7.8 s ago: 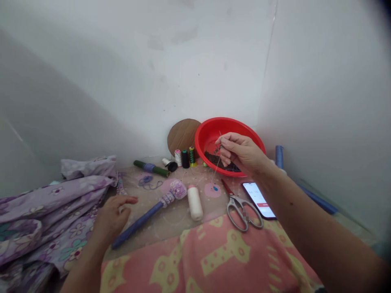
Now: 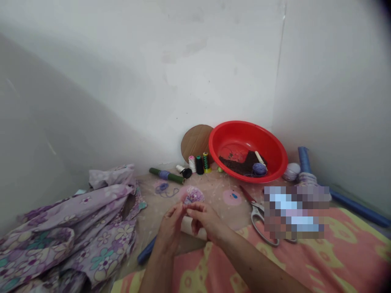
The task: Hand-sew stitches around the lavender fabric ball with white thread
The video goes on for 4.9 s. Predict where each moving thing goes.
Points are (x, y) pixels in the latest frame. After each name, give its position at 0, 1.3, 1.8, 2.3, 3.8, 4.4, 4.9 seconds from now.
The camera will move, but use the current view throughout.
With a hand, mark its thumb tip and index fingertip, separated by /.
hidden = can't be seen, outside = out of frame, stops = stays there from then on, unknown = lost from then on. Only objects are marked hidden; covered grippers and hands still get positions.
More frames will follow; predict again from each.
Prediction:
large silver scissors: (260, 215) (260, 215) (257, 211) (259, 210) hidden hidden (244, 216)
needle with white thread: (185, 208) (203, 218) (199, 216) (198, 215) (182, 207) (182, 207) (186, 208)
right hand: (187, 210)/(184, 211) (209, 217)/(206, 222) (262, 215)/(262, 210) (259, 211)/(261, 201) unknown

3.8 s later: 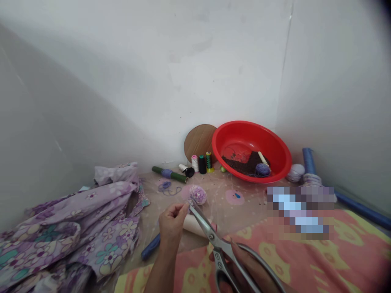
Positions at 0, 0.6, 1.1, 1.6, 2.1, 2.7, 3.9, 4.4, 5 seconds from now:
large white thread spool: (195, 225) (195, 225) (195, 225) (195, 225) (195, 225) (195, 225) (195, 225) (195, 225) (207, 220)
large silver scissors: hidden hidden (249, 215) (251, 203) (249, 195) (260, 204) stops
needle with white thread: (186, 204) (187, 205) (191, 206) (192, 206) (188, 205) (192, 210) (244, 171) (245, 176) (247, 177)
left hand: (190, 205)/(188, 208) (190, 205)/(189, 209) (194, 206)/(193, 212) (195, 206)/(195, 214) (189, 207)/(189, 214) (178, 207)/(177, 220) (180, 201)/(179, 210) (167, 200)/(164, 197) (202, 231)/(205, 217)

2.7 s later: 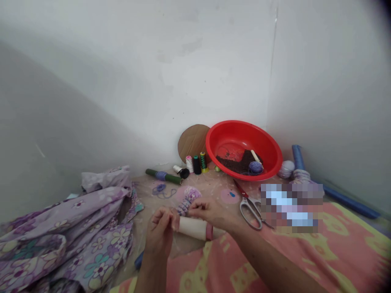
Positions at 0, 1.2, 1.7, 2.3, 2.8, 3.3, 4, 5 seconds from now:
large white thread spool: (195, 228) (195, 228) (195, 228) (200, 224) (152, 204) (159, 203) (156, 197) (156, 197)
needle with white thread: (186, 213) (237, 171) (239, 175) (241, 176) (233, 177) (227, 181) (225, 182) (204, 207)
left hand: (171, 211)/(170, 225) (174, 205)/(173, 214) (160, 204)/(158, 201) (197, 234)/(200, 219) (153, 207)/(149, 201) (162, 192)/(157, 190) (162, 182)/(161, 181) (205, 209)/(199, 218)
right hand: (190, 214)/(190, 217) (251, 166)/(248, 168) (246, 172)/(245, 174) (246, 175)/(245, 176) (238, 179)/(236, 182) (230, 183)/(229, 186) (228, 184)/(226, 188) (209, 208)/(205, 210)

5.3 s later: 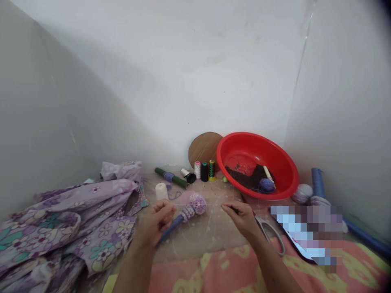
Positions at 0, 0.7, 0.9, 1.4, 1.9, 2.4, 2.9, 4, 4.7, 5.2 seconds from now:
needle with white thread: (219, 206) (224, 201) (226, 200) (222, 204) (208, 217) (209, 216) (218, 208) (227, 204) (203, 216) (247, 197)
left hand: (172, 204)/(169, 215) (133, 224)/(136, 239) (149, 237)/(142, 252) (196, 217)/(195, 221) (209, 216)/(205, 230) (184, 211)/(175, 220) (162, 205)/(156, 218) unknown
right hand: (224, 206)/(222, 210) (230, 203)/(230, 206) (232, 202)/(231, 203) (227, 205)/(226, 209) (212, 218)/(208, 224) (213, 218)/(214, 225) (222, 208)/(223, 215) (231, 202)/(233, 205) (209, 216)/(212, 223) (253, 195)/(251, 194)

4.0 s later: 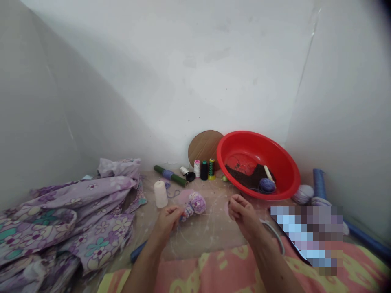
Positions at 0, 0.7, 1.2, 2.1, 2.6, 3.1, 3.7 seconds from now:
needle with white thread: (226, 203) (201, 215) (247, 197) (232, 197) (233, 193) (217, 203) (200, 215)
right hand: (231, 202)/(233, 205) (207, 215)/(211, 223) (254, 195)/(251, 194) (237, 196)/(234, 199) (234, 200)/(233, 197) (221, 206)/(218, 206) (203, 219)/(200, 223)

